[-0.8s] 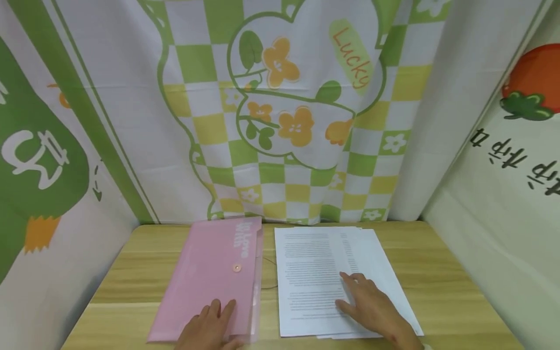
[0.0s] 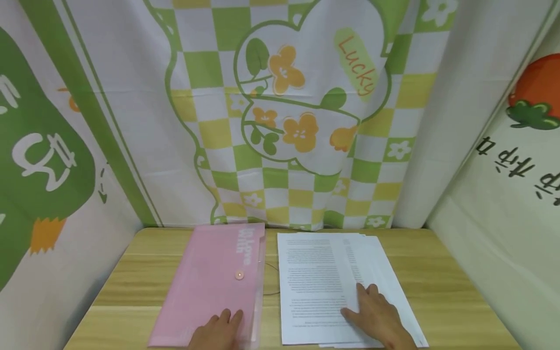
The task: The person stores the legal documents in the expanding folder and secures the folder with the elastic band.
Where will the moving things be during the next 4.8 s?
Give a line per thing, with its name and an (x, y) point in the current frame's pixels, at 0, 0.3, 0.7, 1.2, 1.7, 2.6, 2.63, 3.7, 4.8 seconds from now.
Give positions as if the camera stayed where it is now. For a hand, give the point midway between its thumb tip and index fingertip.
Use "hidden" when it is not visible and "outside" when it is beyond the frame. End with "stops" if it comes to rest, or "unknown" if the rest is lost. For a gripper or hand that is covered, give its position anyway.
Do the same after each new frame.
right hand: (353, 296) (353, 296) (352, 300) (353, 303) (350, 304) (351, 303) (351, 304) (359, 287) (353, 284)

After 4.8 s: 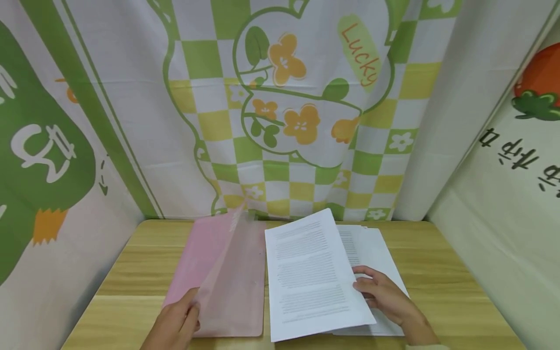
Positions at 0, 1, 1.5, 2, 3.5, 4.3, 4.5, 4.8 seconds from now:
white printed document: (312, 274) (299, 272) (289, 269) (280, 264) (270, 268) (248, 272) (239, 273) (233, 274)
right hand: (353, 276) (339, 273) (328, 268) (319, 267) (311, 275) (283, 276) (275, 277) (265, 279)

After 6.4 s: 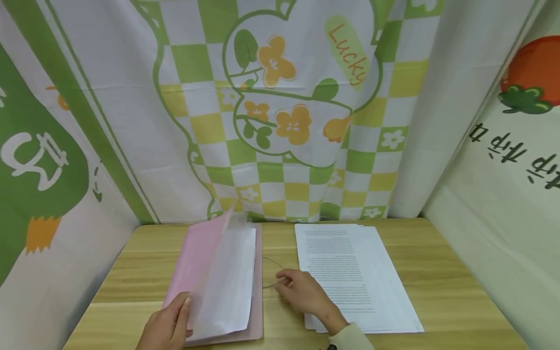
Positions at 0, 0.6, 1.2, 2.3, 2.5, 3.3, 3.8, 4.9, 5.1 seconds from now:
white printed document: (334, 274) (334, 274) (334, 276) (334, 276) (336, 277) (329, 274) (312, 276) (298, 276) (295, 278)
right hand: (281, 280) (356, 268) (360, 276) (365, 266) (369, 267) (369, 272) (351, 272) (337, 268) (334, 267)

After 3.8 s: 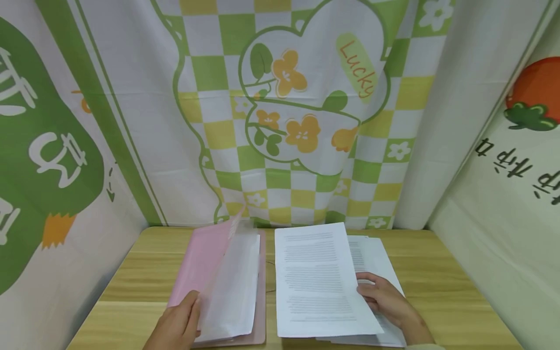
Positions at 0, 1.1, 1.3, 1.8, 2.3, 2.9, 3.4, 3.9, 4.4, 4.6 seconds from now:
white printed document: (319, 279) (305, 280) (303, 281) (292, 274) (282, 270) (276, 272) (270, 272) (262, 273) (248, 277) (243, 278)
right hand: (356, 280) (342, 276) (339, 275) (329, 266) (322, 265) (317, 267) (312, 265) (300, 268) (284, 271) (278, 272)

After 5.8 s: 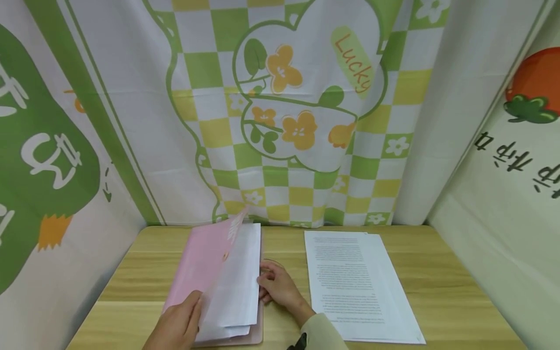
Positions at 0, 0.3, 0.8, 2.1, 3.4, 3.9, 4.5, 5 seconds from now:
right hand: (261, 270) (260, 272) (257, 282) (333, 271) (362, 284) (363, 280) (373, 281) (371, 285)

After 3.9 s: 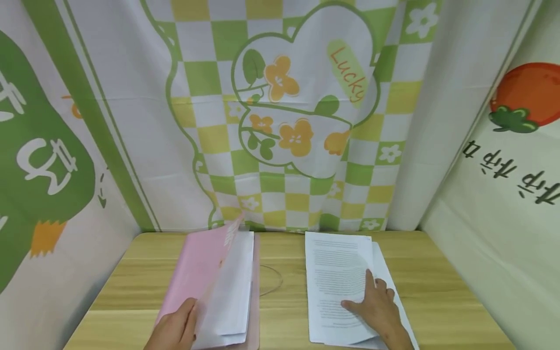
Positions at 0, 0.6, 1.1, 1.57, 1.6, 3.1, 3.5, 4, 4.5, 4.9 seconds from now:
white printed document: (342, 286) (339, 288) (340, 286) (341, 287) (341, 287) (318, 276) (302, 277) (293, 279) (282, 276) (270, 275)
right hand: (359, 284) (369, 286) (366, 290) (375, 282) (376, 282) (358, 280) (342, 277) (332, 276) (320, 272) (311, 270)

